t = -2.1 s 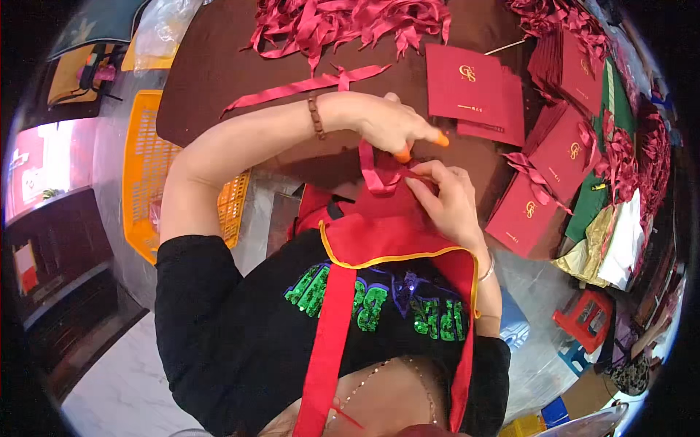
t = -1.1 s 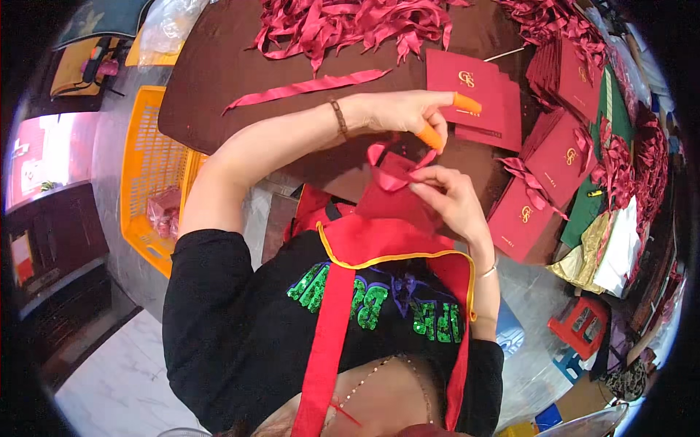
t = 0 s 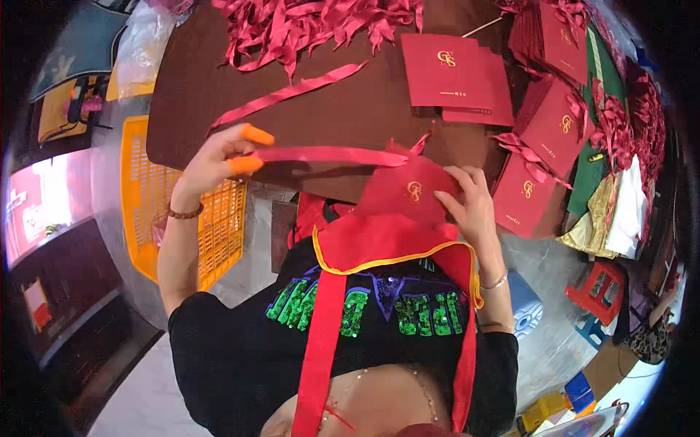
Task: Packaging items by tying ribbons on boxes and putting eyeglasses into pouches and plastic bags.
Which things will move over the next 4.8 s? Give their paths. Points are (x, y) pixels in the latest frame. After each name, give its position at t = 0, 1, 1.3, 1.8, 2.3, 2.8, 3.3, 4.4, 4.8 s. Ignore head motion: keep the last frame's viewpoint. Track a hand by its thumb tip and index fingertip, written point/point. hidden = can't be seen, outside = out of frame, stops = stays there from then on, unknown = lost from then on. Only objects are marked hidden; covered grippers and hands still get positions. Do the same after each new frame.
flat red gift box with gold logo: (407, 191) (423, 187) (425, 190) (421, 197) (420, 194) (423, 201) stops
red satin ribbon: (328, 155) (376, 145) (376, 142) (356, 144) (353, 146) (360, 145) (358, 146) (348, 147) (352, 148)
left hand: (256, 165)/(262, 145) (414, 202)/(416, 192) (407, 204)/(414, 192) (415, 170)/(422, 160) (414, 169)/(420, 160) (419, 180)/(432, 159) (421, 177)/(422, 169) (413, 178)/(416, 168) (416, 178)/(424, 164)
right hand: (440, 195)/(449, 170) (445, 174)/(439, 169) (448, 173)/(441, 173) (437, 184)/(439, 169) (438, 181)/(438, 177) (436, 183)/(438, 177) (433, 183)/(437, 177) (426, 182)/(427, 172) (427, 183)/(432, 171)

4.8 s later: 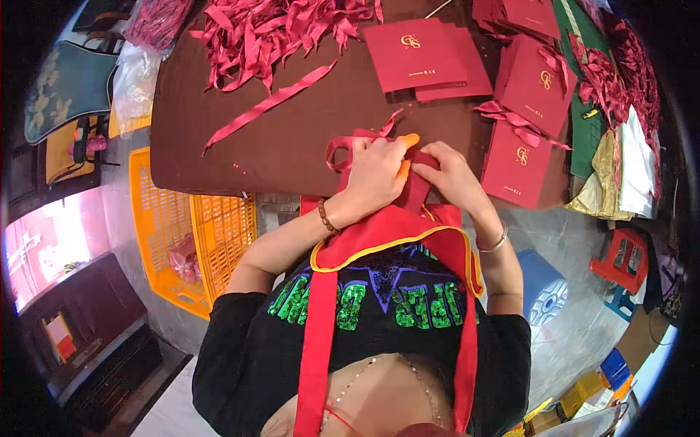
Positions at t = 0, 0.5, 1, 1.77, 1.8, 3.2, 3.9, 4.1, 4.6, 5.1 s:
flat red gift box with gold logo: (413, 188) (408, 188) (407, 188) (416, 185) (416, 184) (371, 186) (370, 186) (370, 187) (391, 166) (402, 156)
red satin ribbon: (336, 144) (337, 140) (338, 139) (348, 158) (348, 158) (377, 173) (374, 165) (376, 164) (400, 81) (392, 77)
left hand: (404, 164)/(409, 148) (405, 164)/(413, 138) (402, 160)/(409, 146) (413, 163)/(416, 157) (413, 163)/(417, 156) (418, 163)/(410, 154) (411, 126)/(411, 131) (419, 131)/(414, 129) (364, 31)/(386, 24) (384, 124)/(364, 88)
right hand: (417, 167)/(420, 155) (417, 169)/(420, 155) (416, 168)/(418, 155) (425, 166)/(432, 162) (425, 167)/(431, 162) (419, 170)/(423, 161) (406, 172)/(413, 160) (406, 174)/(413, 161) (427, 166)/(429, 136) (463, 127)/(460, 117)

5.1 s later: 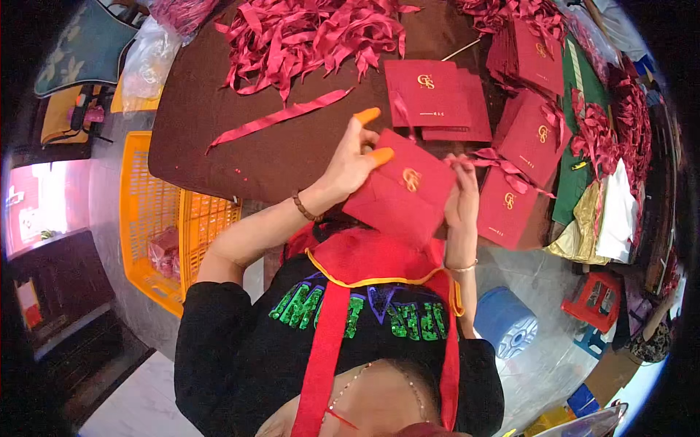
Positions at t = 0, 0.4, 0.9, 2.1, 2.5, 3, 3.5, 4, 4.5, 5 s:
red satin ribbon: (401, 111) (388, 117) stops
metal-framed eyeglasses: hidden hidden hidden (458, 184) (400, 180) (393, 186) (384, 195) (383, 191) (391, 187) (380, 204)
left hand: (388, 155)/(375, 118) (355, 160)/(352, 136) (282, 129)/(287, 120) (318, 192)/(313, 168) (359, 146)/(372, 137) (360, 159)/(373, 156) (359, 163)/(372, 162) (346, 151)/(363, 148) (360, 171)/(370, 167) (362, 184)/(366, 173)
right hand: (459, 167)/(457, 157) (439, 170)/(439, 160) (562, 227)/(548, 202) (608, 279)/(590, 241) (450, 177)/(446, 173) (423, 195)/(423, 191) (410, 212)/(414, 205) (433, 218)/(435, 213) (449, 189)/(452, 183) (400, 212)/(397, 200)

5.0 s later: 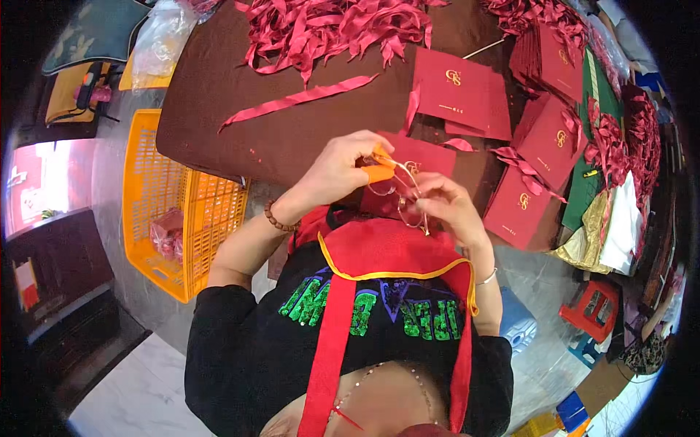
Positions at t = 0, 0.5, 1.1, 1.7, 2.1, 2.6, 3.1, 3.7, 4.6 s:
metal-framed eyeglasses: (400, 194) (389, 201) (378, 179) (344, 153) (308, 156) (221, 153) (227, 201) (229, 199) (191, 113)
left hand: (384, 172)/(389, 161) (371, 186)/(375, 155) (344, 159)/(355, 141) (318, 150)/(336, 138) (302, 147)/(311, 136) (217, 142)/(226, 128) (219, 192)/(226, 172) (217, 178)/(225, 165) (200, 90)/(206, 89)
right hand: (420, 204)/(418, 192) (405, 217)/(404, 194) (403, 194)/(400, 179) (383, 169)/(379, 149) (349, 177)/(336, 156) (398, 137)/(396, 118) (390, 157)/(391, 140) (404, 148)/(403, 131) (299, 78)/(301, 67)

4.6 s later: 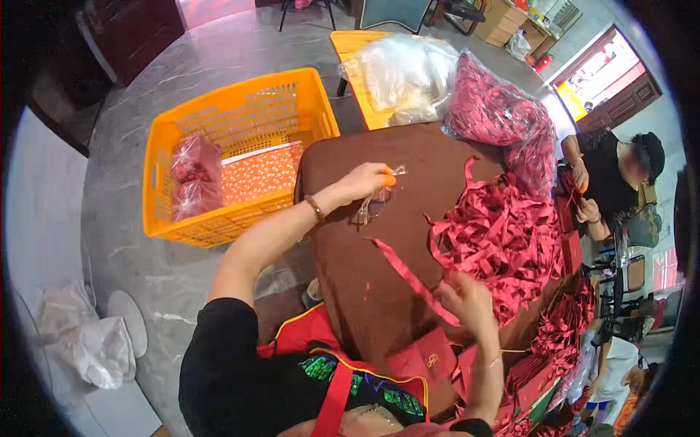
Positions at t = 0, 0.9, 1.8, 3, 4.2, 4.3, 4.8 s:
clear plastic bag: (418, 101) (428, 92) (457, 149) (459, 156) (486, 141) (493, 142) (508, 139)
translucent glasses case: (409, 115) (418, 97) (450, 164) (447, 174) (462, 154) (467, 155) (479, 165)
left hand: (392, 181)/(392, 181) (392, 128)/(392, 123) (473, 103)/(475, 108) (495, 116)/(499, 118) (475, 123)/(485, 105) (478, 130)/(493, 112) (489, 73)/(493, 68)
right hand: (444, 285)/(451, 277) (446, 91)/(451, 82) (468, 142)/(478, 132) (481, 158)/(477, 144) (505, 126)/(506, 118) (509, 124)/(506, 119) (542, 150)/(533, 147)

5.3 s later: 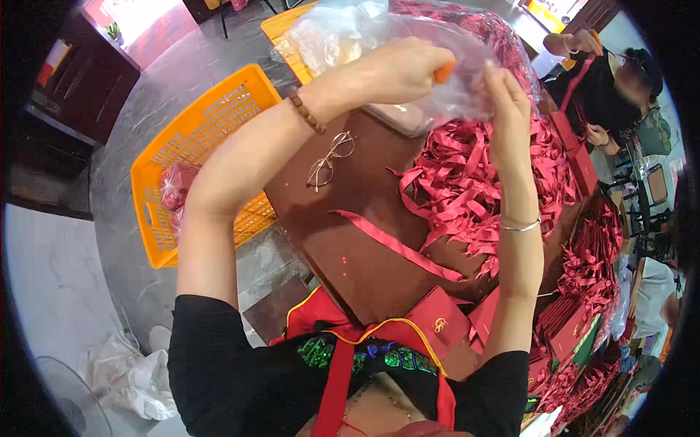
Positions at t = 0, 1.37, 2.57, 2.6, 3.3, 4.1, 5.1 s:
clear plastic bag: (443, 82) (367, 103) (397, 254) (395, 255) (397, 203) (495, 261) (495, 261)
translucent glasses case: (399, 116) hidden (420, 270) (416, 266) (457, 248) (384, 263) (386, 240)
left hand: (431, 73)/(437, 73) (320, 122)/(330, 117) (430, 270)/(450, 215) (462, 273)/(479, 221) (429, 282)/(449, 227) (367, 295)/(381, 248) (374, 241)/(382, 214)
right hand: (496, 70)/(481, 78) (472, 106)/(457, 106) (517, 235)/(505, 217) (513, 234)/(501, 218) (515, 242)/(506, 234) (444, 297)/(474, 257) (397, 263)/(443, 213)

